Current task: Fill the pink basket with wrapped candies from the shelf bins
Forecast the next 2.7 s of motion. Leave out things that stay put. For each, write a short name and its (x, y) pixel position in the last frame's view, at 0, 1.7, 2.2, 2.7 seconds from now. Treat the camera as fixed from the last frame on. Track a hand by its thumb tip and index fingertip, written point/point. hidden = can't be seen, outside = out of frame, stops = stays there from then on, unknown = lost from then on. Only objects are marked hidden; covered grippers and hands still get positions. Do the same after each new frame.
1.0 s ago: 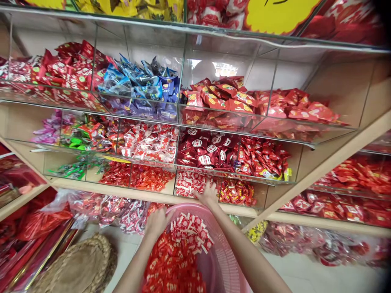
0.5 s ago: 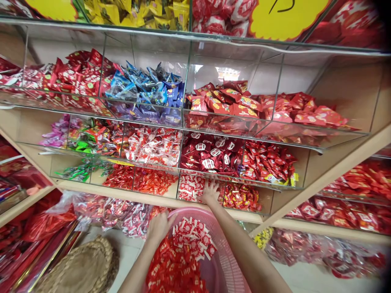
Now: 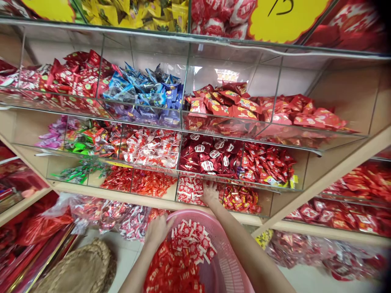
right hand: (201, 199)/(204, 180) (199, 180)/(203, 176) unknown

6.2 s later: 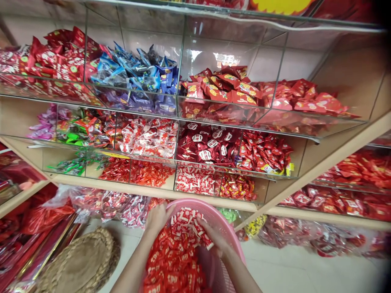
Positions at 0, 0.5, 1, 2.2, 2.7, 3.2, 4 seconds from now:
handful of red-and-white wrapped candies: hidden (206, 250) hidden (211, 239) (207, 231) (210, 237) (209, 240)

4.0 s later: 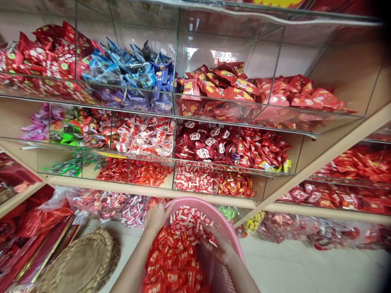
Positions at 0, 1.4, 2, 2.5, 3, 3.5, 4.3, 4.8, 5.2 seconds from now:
handful of red-and-white wrapped candies: (208, 238) (212, 231) (206, 234) hidden hidden hidden hidden hidden hidden
right hand: (204, 226)/(204, 224) (213, 218)/(213, 218) (207, 230)/(205, 218) (198, 231)/(199, 225) (195, 221)/(196, 215) (199, 218)/(200, 223) (198, 222)/(197, 223) (197, 229)/(196, 231) (198, 229)/(195, 227)

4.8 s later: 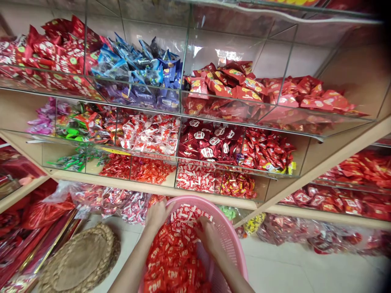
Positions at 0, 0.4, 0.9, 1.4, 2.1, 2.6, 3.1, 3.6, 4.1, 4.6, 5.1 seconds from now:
right hand: (198, 228)/(197, 229) (199, 228)/(196, 225) (204, 218)/(203, 214) (204, 214)/(202, 218) (198, 212)/(199, 217) (201, 183)/(206, 174) (191, 191)/(206, 172) (190, 186)/(205, 173) (194, 186)/(204, 174) (193, 188)/(204, 175) (199, 182)/(204, 176)

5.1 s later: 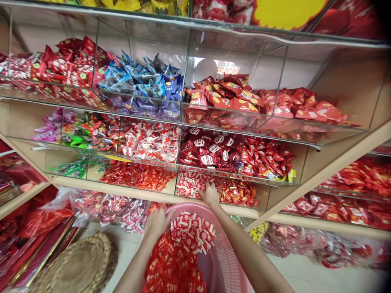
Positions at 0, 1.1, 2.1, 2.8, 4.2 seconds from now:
handful of red-and-white wrapped candies: (202, 187) (205, 192) (206, 235) (202, 237) (207, 238)
right hand: (200, 189)/(205, 183) (203, 182)/(202, 183) (203, 217)/(199, 218) (195, 220)/(196, 223) (203, 222)/(201, 223)

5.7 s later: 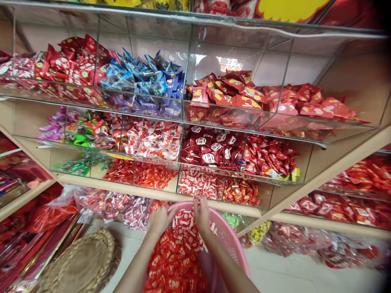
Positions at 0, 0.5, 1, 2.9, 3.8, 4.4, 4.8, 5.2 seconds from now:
right hand: (196, 200)/(193, 197) (211, 204)/(212, 202) (206, 215)/(206, 214) (215, 246)/(213, 249) (209, 234)/(208, 230) (195, 212)/(193, 202) (195, 194)/(207, 179) (194, 194)/(206, 179)

